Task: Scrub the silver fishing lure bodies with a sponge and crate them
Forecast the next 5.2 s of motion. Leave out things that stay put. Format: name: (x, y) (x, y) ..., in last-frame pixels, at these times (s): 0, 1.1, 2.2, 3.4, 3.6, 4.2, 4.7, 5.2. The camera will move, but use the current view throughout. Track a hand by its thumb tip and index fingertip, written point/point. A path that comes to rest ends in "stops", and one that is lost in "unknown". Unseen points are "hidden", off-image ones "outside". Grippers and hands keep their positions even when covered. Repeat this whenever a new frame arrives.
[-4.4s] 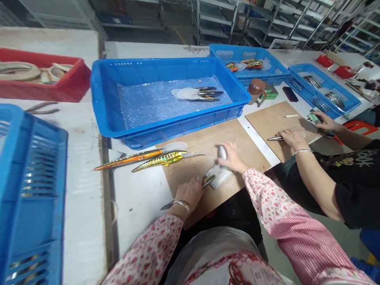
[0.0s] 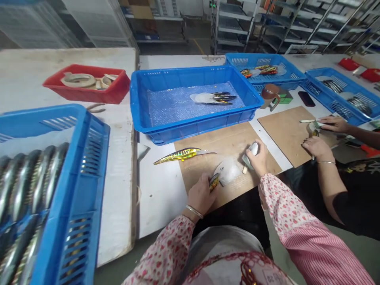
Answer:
orange-bellied fishing lure: (212, 184) (220, 183) stops
white and green sponge: (251, 153) (233, 161) (237, 150) (232, 163) (233, 159) (235, 151) (230, 168) (237, 150)
left hand: (217, 185)/(210, 183) (223, 186)/(219, 184) stops
right hand: (247, 151)/(253, 142) (230, 162)/(232, 151) stops

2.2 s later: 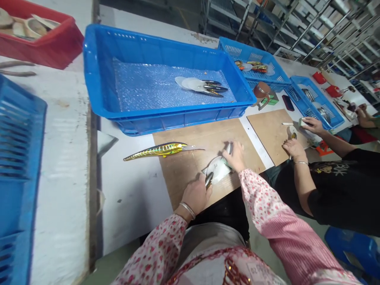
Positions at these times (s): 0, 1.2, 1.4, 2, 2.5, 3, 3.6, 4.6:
orange-bellied fishing lure: (208, 182) (209, 183) (208, 183) (208, 182) (207, 185) (205, 182) (188, 189) (185, 185)
white and green sponge: (228, 150) (222, 164) (223, 160) (226, 151) (219, 168) (228, 150) (233, 150) (225, 157)
left hand: (210, 186)/(205, 183) (210, 187)/(206, 183) (210, 187)/(206, 183) (210, 187)/(205, 184) (211, 186)/(205, 184) (209, 186)/(204, 183) (204, 184)/(202, 180) (198, 178)/(198, 177)
right hand: (221, 160)/(223, 150) (219, 160)/(221, 151) (220, 159)/(223, 150) (220, 158)/(224, 146) (219, 162)/(221, 150) (221, 160)/(222, 148) (229, 153)/(234, 141) (213, 162)/(212, 146)

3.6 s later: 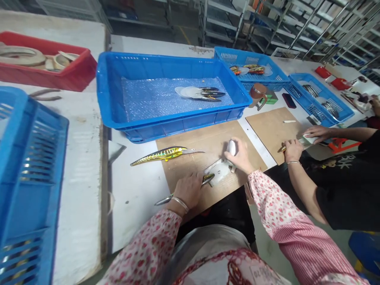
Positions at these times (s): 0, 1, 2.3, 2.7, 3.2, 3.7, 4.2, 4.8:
white and green sponge: (231, 150) (222, 156) (202, 160) (208, 158) (217, 155) (203, 159) (224, 155) (205, 157)
left hand: (204, 184)/(202, 180) (199, 179)/(199, 178) (198, 177)/(200, 176) (200, 178)/(200, 177) stops
right hand: (227, 153)/(231, 140) (211, 162)/(210, 147) (207, 164)/(206, 148) (209, 164)/(205, 149) (208, 163)/(206, 148) (210, 163)/(208, 147) (213, 160)/(213, 146) (209, 163)/(208, 148)

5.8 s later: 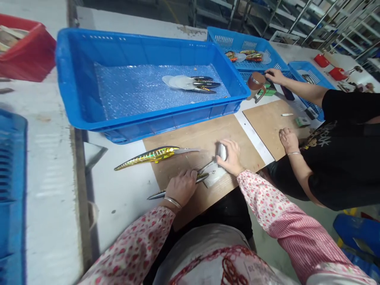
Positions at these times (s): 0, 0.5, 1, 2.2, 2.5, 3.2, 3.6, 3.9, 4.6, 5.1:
orange-bellied fishing lure: (180, 187) (181, 183) (207, 181) (207, 183) (202, 192) (208, 189) (206, 188) (202, 191) (193, 200) (194, 200)
white and green sponge: (221, 153) (227, 141) (232, 155) (216, 162) (223, 151) (213, 161) (224, 152) (220, 164) (217, 168) (226, 146)
left hand: (195, 180)/(194, 179) (195, 176)/(195, 172) (203, 188)/(204, 181) (203, 190)/(204, 180) (206, 193)/(209, 178) (207, 194)/(205, 178) (210, 194)/(208, 179) (211, 192)/(211, 177) (210, 192)/(208, 176) (211, 192)/(207, 177)
right hand: (218, 158)/(220, 143) (223, 144)/(228, 129) (225, 160)/(230, 148) (212, 162)/(216, 148) (219, 152)/(224, 141) (212, 163)/(213, 148) (219, 159)/(221, 146) (220, 162)/(221, 148) (216, 165)/(216, 151) (222, 153)/(224, 143)

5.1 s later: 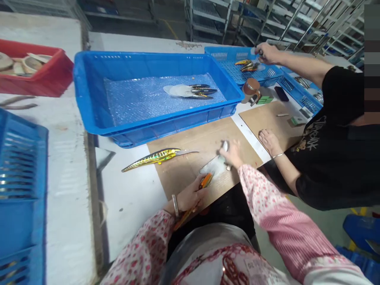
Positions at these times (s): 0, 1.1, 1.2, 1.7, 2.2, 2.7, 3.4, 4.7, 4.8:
orange-bellied fishing lure: (195, 199) (205, 191) (207, 188) (207, 191) (198, 180) (189, 183) (188, 183) (188, 180) (187, 184)
white and green sponge: (224, 148) (214, 159) (218, 148) (231, 142) (229, 150) (225, 151) (216, 152) (217, 152) (203, 159)
left hand: (211, 191)/(208, 178) (209, 193)/(209, 178) (210, 192)/(209, 177) (209, 194)/(208, 178) (196, 181)/(202, 172) (195, 178)/(197, 176) (197, 178)/(198, 175) (196, 175)/(199, 174) (196, 175)/(199, 173)
right hand: (221, 154)/(223, 145) (212, 157)/(215, 145) (214, 152)/(217, 141) (228, 140)/(233, 132) (226, 155)/(226, 143) (215, 158)/(213, 145) (214, 157)/(211, 145) (216, 160)/(212, 147) (211, 162)/(207, 149)

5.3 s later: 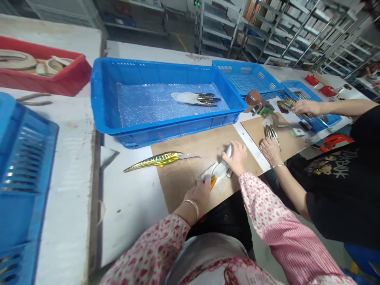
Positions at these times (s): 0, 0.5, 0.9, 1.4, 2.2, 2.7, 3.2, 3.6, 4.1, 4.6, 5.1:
white and green sponge: (229, 152) (216, 164) (237, 150) (242, 153) stops
small cream-handled knife: (229, 173) (229, 173) (229, 173) (236, 172) (233, 166) (229, 160) (228, 159) stops
right hand: (225, 154)/(229, 144) (215, 162)/(217, 149) (240, 144)/(244, 136) (231, 171)/(229, 170) (221, 166)/(221, 166) (220, 163)/(223, 170) (219, 164)/(221, 168) (218, 163)/(222, 170) (219, 162)/(222, 169) stops

